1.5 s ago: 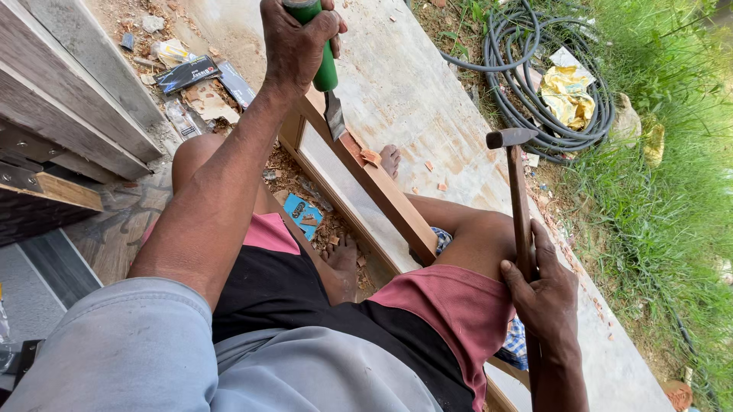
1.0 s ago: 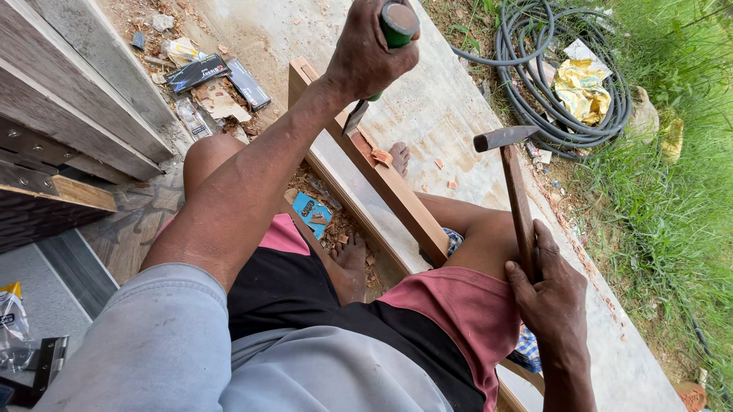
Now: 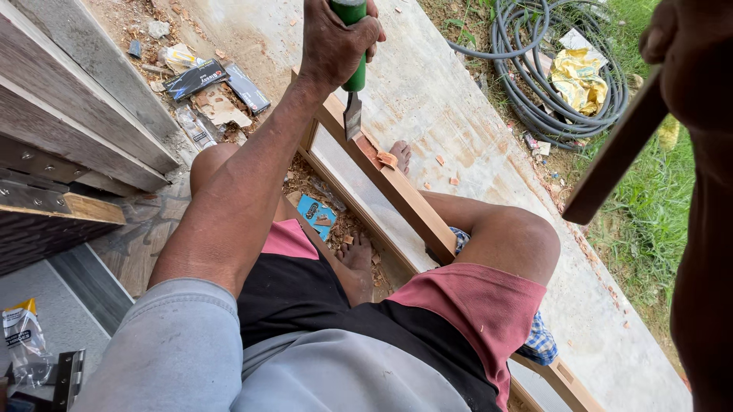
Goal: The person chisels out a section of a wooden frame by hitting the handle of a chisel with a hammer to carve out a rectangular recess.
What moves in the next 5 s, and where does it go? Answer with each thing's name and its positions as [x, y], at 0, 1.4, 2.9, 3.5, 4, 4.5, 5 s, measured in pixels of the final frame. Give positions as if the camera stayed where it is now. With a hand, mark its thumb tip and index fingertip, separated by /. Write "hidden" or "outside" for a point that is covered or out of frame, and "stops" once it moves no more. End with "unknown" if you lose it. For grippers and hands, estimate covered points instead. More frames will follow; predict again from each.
green-handled chisel: [354, 71] [348, 80] [337, 89] [339, 92] [338, 92] [340, 92] [304, 99]
wooden-handled hammer: [647, 109] [583, 25] [443, 9] [451, 7] [444, 25] [432, 30] [488, 79]
left hand: [374, 23]/[370, 19] [361, 21]/[362, 23] [340, 26]/[344, 34] [340, 41]/[341, 45] [342, 33]/[342, 38] [343, 35]/[340, 37] [297, 42]/[297, 40]
right hand: [565, 44]/[581, 3] [483, 30]/outside [447, 31]/[466, 11] [453, 42]/outside [457, 54]/outside [450, 55]/[392, 1] [495, 135]/[496, 50]

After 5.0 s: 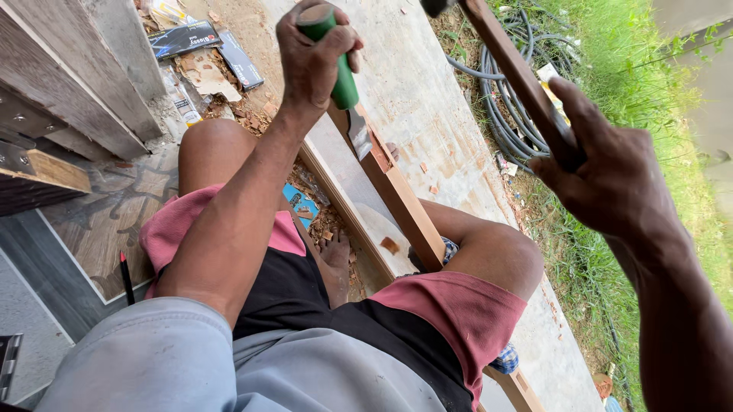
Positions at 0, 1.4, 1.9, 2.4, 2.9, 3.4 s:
green-handled chisel: [342, 87] [391, 78] [392, 86] [384, 92] [378, 86] [377, 91]
wooden-handled hammer: [541, 112] [657, 89] [501, 51] [491, 42] [559, 42] [519, 34]
left hand: [350, 27]/[350, 25] [420, 26]/[414, 26] [418, 30]/[412, 27] [402, 41]/[398, 38] [396, 32]/[391, 28] [390, 35]/[387, 34]
right hand: [533, 167]/[556, 86] [618, 80]/[618, 85] [494, 65]/outside [498, 61]/outside [534, 62]/outside [492, 73]/[456, 10]

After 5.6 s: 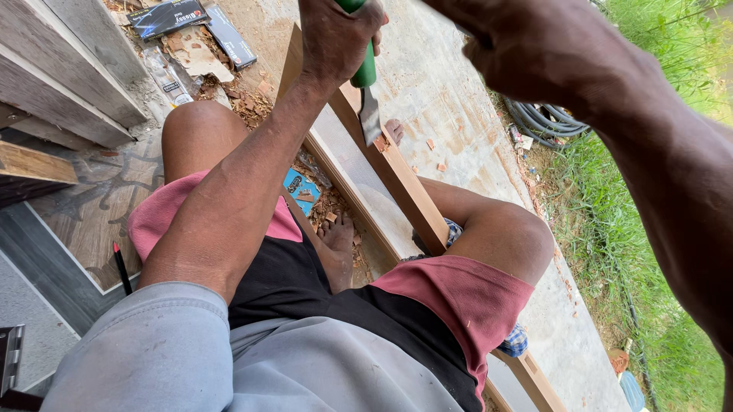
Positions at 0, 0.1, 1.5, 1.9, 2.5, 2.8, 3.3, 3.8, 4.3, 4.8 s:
green-handled chisel: [363, 71] [361, 74] [367, 73] [363, 76] [364, 72] [381, 77] [400, 78] [371, 88] outside [252, 150]
wooden-handled hammer: hidden [466, 28] [569, 36] [454, 28] [470, 4] [518, 2] [519, 68] [545, 263] [521, 244] [583, 260]
left hand: [374, 9]/[371, 14] [372, 9]/[369, 15] [379, 14]/[375, 8] [372, 13]/[367, 8] [379, 17]/[370, 8] [394, 16]/[387, 10] [433, 32]/[427, 24] [393, 31]/[383, 21] outside [295, 85]/[278, 64]

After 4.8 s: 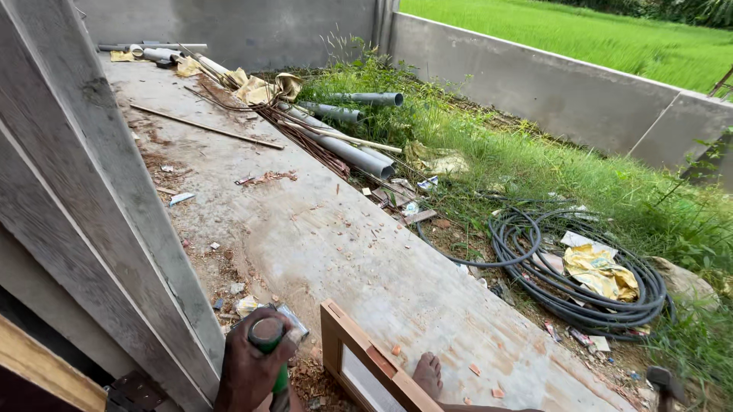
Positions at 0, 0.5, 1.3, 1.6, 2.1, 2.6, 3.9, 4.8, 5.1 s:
green-handled chisel: [278, 378] [352, 322] [343, 289] [341, 288] [351, 294] [364, 287] [359, 291] [361, 291] [370, 285]
wooden-handled hammer: [664, 395] outside outside outside outside outside [408, 286] [413, 284] [490, 339]
left hand: [295, 331]/[288, 324] [363, 289]/[356, 283] [352, 256]/[346, 255] [345, 249]/[335, 251] [368, 266]/[357, 263] [385, 265]/[373, 251] [373, 260]/[367, 254] [374, 263]/[359, 250] [395, 276]/[385, 272]
right hand: [519, 371]/[531, 344] outside/[529, 398] outside outside outside outside [429, 304]/[435, 298] [442, 299]/[448, 302] [501, 379]/[518, 373]

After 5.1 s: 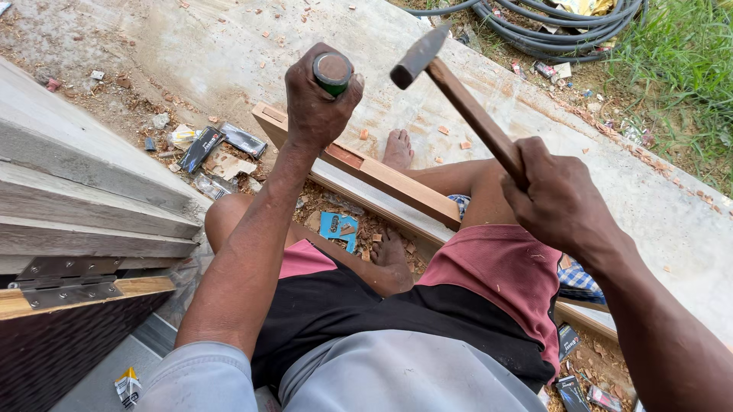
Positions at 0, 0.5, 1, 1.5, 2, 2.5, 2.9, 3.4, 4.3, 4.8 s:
green-handled chisel: [329, 97] [291, 100] [288, 104] [301, 109] [298, 108] [309, 101] [318, 97] [327, 90] [326, 107] [330, 121]
wooden-handled hammer: [493, 137] [549, 182] [551, 181] [547, 179] [543, 179] [532, 177] [571, 118] [550, 107] [459, 83] [528, 160]
left hand: [362, 76]/[346, 73] [293, 44]/[283, 45] [287, 48]/[273, 53] [310, 58]/[286, 55] [300, 57]/[285, 50] [322, 52]/[315, 53] [334, 51]/[324, 48] [347, 54]/[315, 29] [349, 69]/[336, 64] [341, 82]/[338, 77]
right hand: [504, 181]/[523, 169] [535, 207]/[552, 202] [537, 211]/[555, 203] [536, 213]/[556, 207] [537, 214]/[559, 208] [527, 210]/[551, 197] [469, 95]/[490, 71] [456, 56]/[467, 48] [459, 118]/[473, 103] [532, 205]/[552, 195]

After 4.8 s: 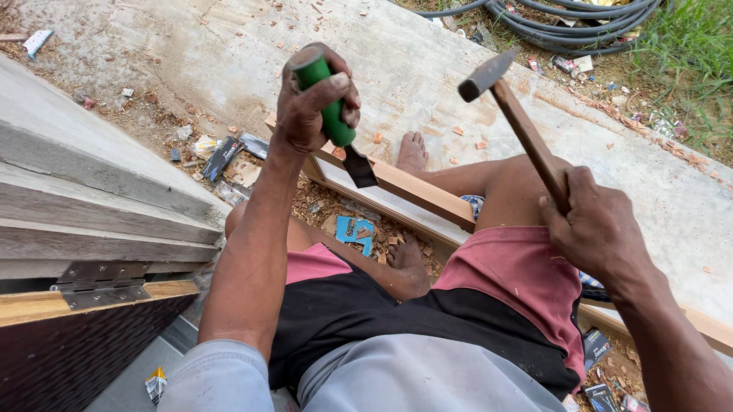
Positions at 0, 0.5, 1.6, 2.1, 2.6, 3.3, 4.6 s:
green-handled chisel: [334, 124] [299, 105] [284, 98] [281, 103] [291, 94] [299, 103] [309, 96]
wooden-handled hammer: [538, 154] [558, 175] [580, 164] [580, 165] [582, 164] [560, 167] [509, 142]
left hand: [344, 85]/[341, 80] [301, 55]/[291, 60] [274, 51]/[270, 53] [269, 55]/[267, 59] [287, 45]/[284, 45] [301, 53]/[302, 64] [317, 56]/[308, 50]
right hand: [543, 200]/[565, 190] [551, 213]/[573, 205] [566, 204]/[588, 198] [569, 210]/[592, 204] [566, 201]/[588, 204] [548, 199]/[576, 192] [428, 75]/[446, 78]

